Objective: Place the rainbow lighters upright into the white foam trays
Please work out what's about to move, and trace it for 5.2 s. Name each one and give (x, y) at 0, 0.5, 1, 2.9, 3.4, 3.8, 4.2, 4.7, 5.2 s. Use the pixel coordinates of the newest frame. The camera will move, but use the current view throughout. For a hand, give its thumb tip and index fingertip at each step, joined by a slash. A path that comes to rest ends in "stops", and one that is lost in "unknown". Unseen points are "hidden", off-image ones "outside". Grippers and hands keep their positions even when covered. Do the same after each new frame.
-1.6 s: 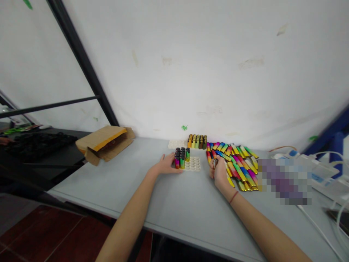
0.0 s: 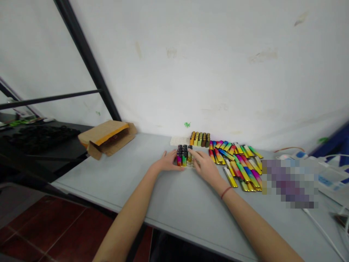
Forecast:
silver-gold metallic lighter: (230, 178) (232, 182) (222, 170) hidden (220, 160) (209, 158) (200, 157) (193, 160) (192, 159)
right hand: (196, 159)/(190, 150) (228, 168)/(225, 169) (225, 169)/(223, 169) unknown

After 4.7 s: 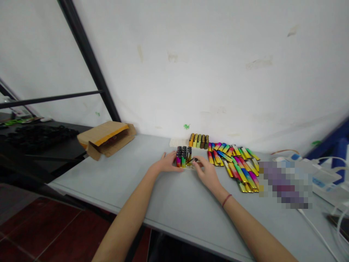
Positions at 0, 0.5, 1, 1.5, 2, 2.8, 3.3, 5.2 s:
red-topped rainbow lighter: hidden hidden hidden hidden (230, 155) (224, 153) (219, 161) hidden
right hand: (194, 162)/(192, 158) (193, 162)/(190, 156) (197, 163)/(191, 152) (231, 164)/(236, 165) (227, 158)/(230, 159) (219, 153)/(222, 154) (217, 153)/(216, 157) unknown

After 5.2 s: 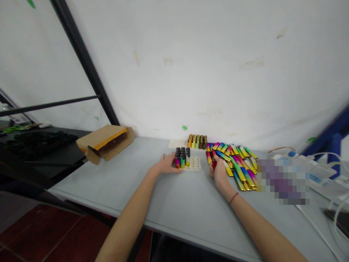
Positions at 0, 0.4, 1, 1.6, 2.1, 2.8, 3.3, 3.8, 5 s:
blue-topped rainbow lighter: (222, 155) (222, 155) (222, 155) (222, 155) (222, 155) (222, 155) (224, 152) (214, 155) (215, 162)

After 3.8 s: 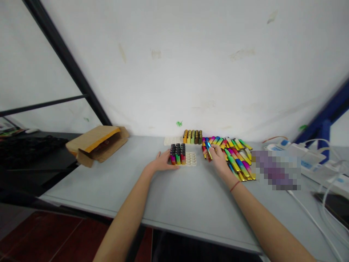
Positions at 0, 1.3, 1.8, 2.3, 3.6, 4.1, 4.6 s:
blue-topped rainbow lighter: (209, 149) (211, 156) (212, 156) (204, 150) (191, 154) stops
green-topped rainbow lighter: hidden hidden hidden hidden hidden (231, 152) (216, 152)
right hand: (209, 147)/(210, 148) (213, 148)/(210, 159) (215, 147)/(211, 160) (204, 149)/(203, 155) (219, 150)/(221, 144) (228, 151)/(232, 151) (216, 143)/(212, 151)

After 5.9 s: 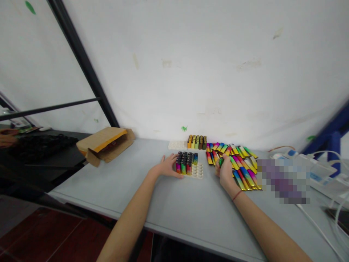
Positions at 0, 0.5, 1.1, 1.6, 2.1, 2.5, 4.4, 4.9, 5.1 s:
green-topped rainbow lighter: (221, 162) (210, 163) (197, 163) (196, 161) stops
blue-topped rainbow lighter: hidden hidden hidden hidden hidden (242, 174) hidden (222, 162) (219, 161)

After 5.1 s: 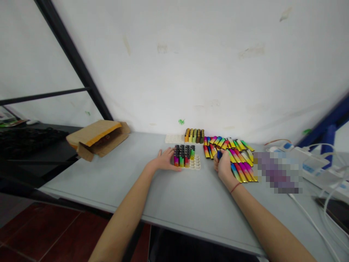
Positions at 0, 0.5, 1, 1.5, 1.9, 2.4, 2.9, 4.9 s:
blue-topped rainbow lighter: (216, 154) (208, 152) (199, 156) (195, 156) stops

